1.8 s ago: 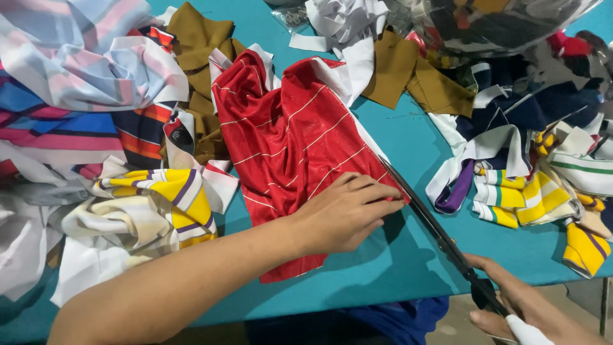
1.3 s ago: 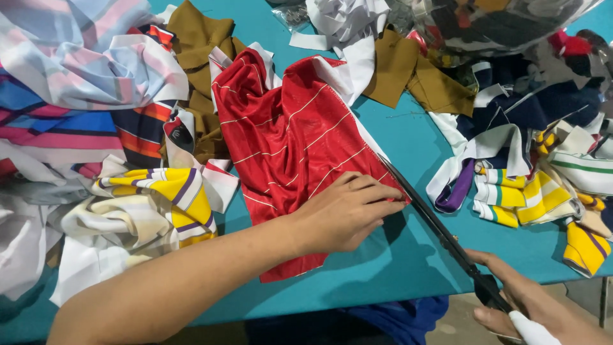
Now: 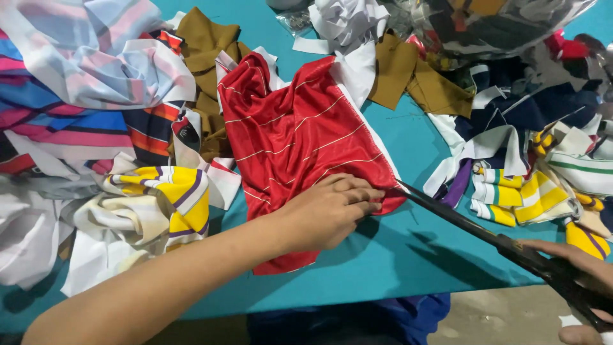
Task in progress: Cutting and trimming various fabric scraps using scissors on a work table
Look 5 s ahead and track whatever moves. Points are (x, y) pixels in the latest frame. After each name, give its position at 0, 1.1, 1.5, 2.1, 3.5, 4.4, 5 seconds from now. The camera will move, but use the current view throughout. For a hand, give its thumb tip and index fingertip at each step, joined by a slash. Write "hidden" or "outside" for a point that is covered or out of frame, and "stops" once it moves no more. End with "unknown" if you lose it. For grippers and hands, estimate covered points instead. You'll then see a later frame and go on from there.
red fabric with thin white stripes: (297, 153) (308, 174) (310, 171) (309, 168) (331, 184) (352, 145) (349, 125)
large black tailor's scissors: (512, 249) (494, 234) (496, 239) (518, 159) (404, 124) (464, 57) (385, 98)
left hand: (358, 219)/(376, 209) (406, 150)/(406, 151) (405, 146)/(411, 147) (383, 282)/(383, 273) (325, 63)/(298, 91) (312, 49)/(318, 20) (305, 164)/(302, 84)
right hand: (546, 326)/(523, 239) (506, 300)/(508, 229) (519, 298)/(502, 232) (505, 243)/(541, 166) (422, 193)/(432, 118) (472, 128)/(503, 74) (405, 153)/(417, 101)

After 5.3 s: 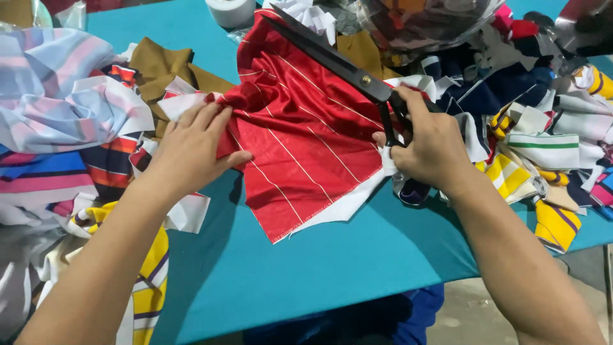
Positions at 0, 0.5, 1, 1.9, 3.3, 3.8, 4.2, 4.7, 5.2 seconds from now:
red fabric with thin white stripes: (306, 134) (313, 132) (335, 110) (311, 123) (300, 89) (307, 83) (311, 84) (305, 83) (321, 77)
large black tailor's scissors: (366, 82) (388, 64) (418, 46) (372, 65) (369, 61) (338, 93) (355, 74) (349, 106) (357, 151)
left hand: (251, 155)/(230, 106) (309, 46)/(265, 27) (346, 22)/(355, 0) (274, 115)/(245, 81) (290, 142)/(301, 131) (279, 112)/(278, 84) (289, 136)/(284, 92) (262, 109)/(277, 93) (246, 95)/(247, 71)
right hand: (375, 137)/(396, 88) (383, 126)/(410, 81) (406, 107)/(444, 65) (356, 127)/(373, 82) (349, 128)/(380, 77) (337, 155)/(336, 110) (344, 141)/(367, 84) (408, 152)/(364, 144) (422, 166)/(376, 185)

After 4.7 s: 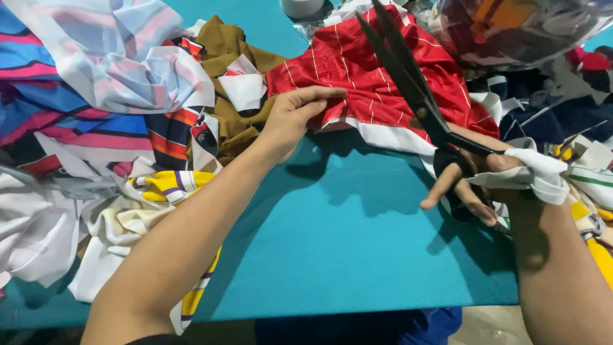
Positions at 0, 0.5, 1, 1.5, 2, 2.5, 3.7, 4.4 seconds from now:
red fabric with thin white stripes: (374, 84) (389, 81) (389, 82) (385, 81) (383, 82) stops
large black tailor's scissors: (423, 113) (419, 160) (371, 154) (349, 155) (347, 155) (350, 158) stops
left hand: (324, 104)/(343, 90) (309, 87)/(315, 64) (311, 87)/(299, 47) (300, 75)/(296, 54) (302, 83)/(297, 54) (315, 95)/(306, 53) (311, 94)/(304, 51) (315, 100)/(307, 53)
right hand: (485, 168)/(429, 154) (492, 185)/(431, 197) (419, 186)/(365, 172) (375, 200)/(346, 185) (365, 200)/(342, 182) (363, 209)/(345, 185) (363, 215)/(345, 189) (364, 216)/(345, 189)

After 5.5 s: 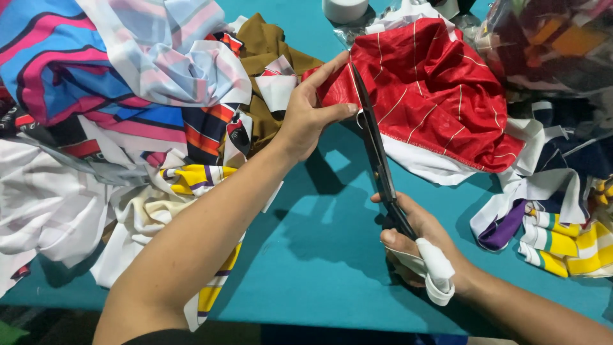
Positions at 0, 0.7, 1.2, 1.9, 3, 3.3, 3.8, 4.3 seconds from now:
left hand: (354, 109)/(347, 56) (359, 117)/(351, 56) (363, 122)/(354, 58) (361, 117)/(355, 57) (356, 111)/(353, 58) (356, 114)/(354, 58) (350, 102)/(351, 60) (351, 107)/(354, 63)

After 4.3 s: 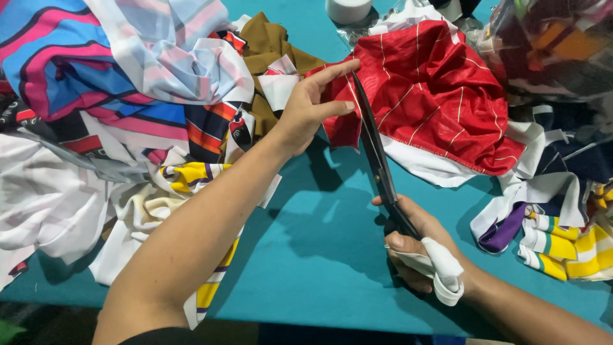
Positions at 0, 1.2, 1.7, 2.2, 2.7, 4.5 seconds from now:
large black tailor's scissors: (382, 178) (383, 179) (383, 178) (382, 179) (382, 178) (531, 154)
left hand: (354, 107)/(357, 63) (357, 117)/(358, 59) (359, 122)/(359, 60) (359, 126)/(360, 60) (356, 115)/(359, 62) (351, 106)/(367, 92)
right hand: (388, 235)/(371, 205) (389, 237)/(370, 205) (389, 236)/(372, 207) (383, 238)/(371, 207) (382, 235)/(370, 205) (540, 215)/(561, 153)

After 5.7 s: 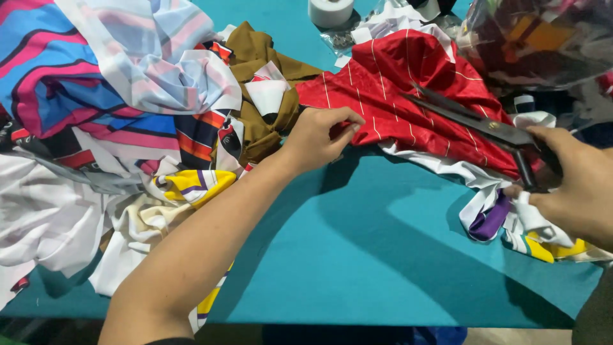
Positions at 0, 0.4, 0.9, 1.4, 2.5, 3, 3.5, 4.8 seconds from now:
red fabric with thin white stripes: (402, 103) (409, 102) (406, 119) (407, 119) (395, 133) (407, 141) (410, 126) (391, 133)
large black tailor's scissors: (492, 127) (446, 83) (445, 105) (467, 86) (471, 83) (473, 84) (478, 84) (488, 67)
left hand: (356, 128)/(360, 128) (363, 133)/(369, 132) (388, 178)/(401, 173) (400, 192)/(405, 177) (324, 105)/(322, 88) (396, 109)/(400, 101) (375, 130)/(350, 120) (310, 99)/(321, 82)
right hand: (507, 195)/(532, 128) (424, 143)/(452, 100) (458, 157)/(471, 108) (449, 149)/(478, 99) (449, 150)/(487, 87) (453, 148)/(501, 84) (452, 153)/(497, 94) (459, 138)/(495, 93)

